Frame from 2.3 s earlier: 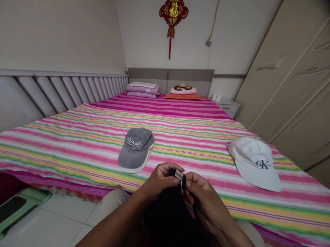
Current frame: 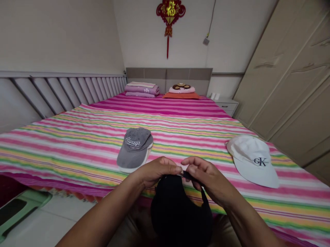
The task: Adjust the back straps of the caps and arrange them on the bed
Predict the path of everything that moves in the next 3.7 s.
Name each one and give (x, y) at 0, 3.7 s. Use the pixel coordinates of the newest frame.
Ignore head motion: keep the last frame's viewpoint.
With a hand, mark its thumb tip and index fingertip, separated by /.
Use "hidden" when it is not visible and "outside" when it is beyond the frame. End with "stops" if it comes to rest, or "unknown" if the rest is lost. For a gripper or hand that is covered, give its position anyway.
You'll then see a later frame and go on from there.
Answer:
dark navy baseball cap: (178, 216) (192, 180)
left hand: (182, 170)/(179, 178) (174, 170)/(176, 162)
right hand: (186, 168)/(182, 166) (203, 181)/(197, 178)

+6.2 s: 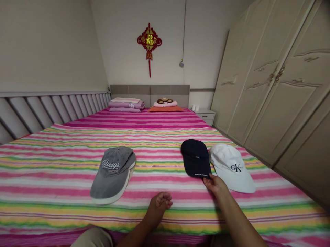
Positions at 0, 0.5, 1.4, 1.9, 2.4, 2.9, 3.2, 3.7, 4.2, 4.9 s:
gray "Always" baseball cap: (113, 171) (113, 171) (113, 171) (113, 171) (113, 171) (113, 171) (113, 171) (114, 167) (116, 165) (154, 212)
left hand: (170, 200)/(170, 198) (171, 201)/(170, 198) (170, 201)/(171, 199) (171, 202)/(171, 199) (168, 206)/(167, 201) (133, 206)/(134, 203) (101, 205)/(101, 203) (102, 184)/(99, 184) (115, 192)/(111, 181) unknown

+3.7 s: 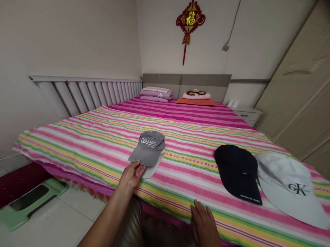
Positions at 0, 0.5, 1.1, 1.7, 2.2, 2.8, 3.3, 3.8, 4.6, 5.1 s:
gray "Always" baseball cap: (148, 148) (151, 147) (183, 199) (191, 210) (200, 221) (192, 227) (195, 229) (197, 229) (196, 235) (191, 234)
left hand: (140, 161)/(138, 160) (152, 170)/(149, 160) unknown
right hand: (198, 218)/(190, 206) (195, 197)/(190, 195) (206, 182)/(197, 181) (218, 206)/(204, 200) (234, 213)/(218, 201) (248, 201)/(251, 210) (230, 205)/(230, 212) (232, 196)/(225, 199) (197, 216)/(197, 191) (206, 207)/(203, 206)

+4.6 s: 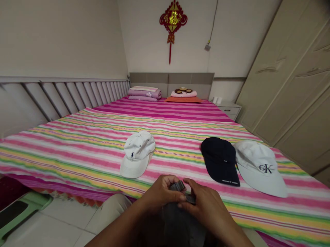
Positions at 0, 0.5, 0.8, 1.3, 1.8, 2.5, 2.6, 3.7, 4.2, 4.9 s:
gray "Always" baseball cap: (183, 221) (178, 220) (181, 215) (177, 214) (174, 220) (176, 226) (176, 226) stops
left hand: (186, 198)/(182, 191) (182, 189)/(177, 185) (176, 181)/(176, 177) (174, 175)/(171, 175) (174, 181)/(175, 181) (180, 191)/(180, 187) stops
right hand: (183, 204)/(183, 182) (189, 194)/(188, 194) (203, 176)/(201, 178) (207, 171)/(196, 174) (196, 182)/(196, 188) (189, 191)/(187, 197) (188, 191)/(188, 199) (185, 191)/(185, 199) (185, 189)/(186, 197) (186, 190)/(184, 194)

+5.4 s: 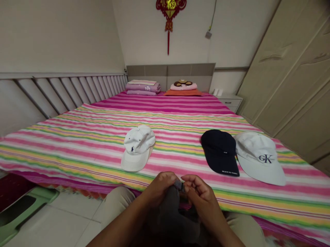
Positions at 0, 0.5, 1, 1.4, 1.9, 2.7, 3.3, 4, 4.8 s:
left hand: (177, 178)/(178, 184) (179, 181)/(177, 185) (179, 182)/(178, 182) (184, 191)/(183, 190) (186, 191)/(184, 190) (184, 188)/(181, 187) (184, 190)/(187, 186) (182, 191)/(184, 191) (181, 189)/(182, 188)
right hand: (183, 184)/(182, 180) (181, 192)/(180, 188) (183, 187)/(183, 186) (187, 180)/(183, 182) (189, 179)/(183, 180) (186, 183)/(192, 185) (185, 181)/(186, 182) (188, 188)/(191, 188) (184, 185)/(189, 191)

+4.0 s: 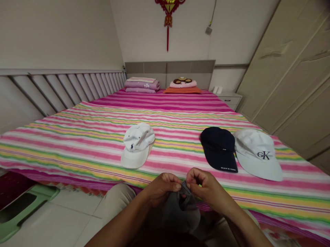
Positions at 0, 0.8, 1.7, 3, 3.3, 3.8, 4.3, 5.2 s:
gray "Always" baseball cap: (178, 212) (177, 211) (177, 210) (177, 210) (177, 210) (177, 210) (176, 209) (182, 207)
left hand: (181, 187)/(183, 186) (181, 185)/(182, 184) (182, 187)/(182, 186) (180, 185)/(181, 184) (180, 185)/(181, 183) (178, 182)/(176, 178) (176, 181)/(172, 183) (176, 178)/(173, 181)
right hand: (188, 184)/(190, 184) (184, 181)/(188, 187) (183, 187)/(189, 190) (183, 181)/(185, 184) (182, 181)/(185, 182) (178, 189)/(173, 178) (180, 188)/(177, 186) (192, 171)/(196, 180)

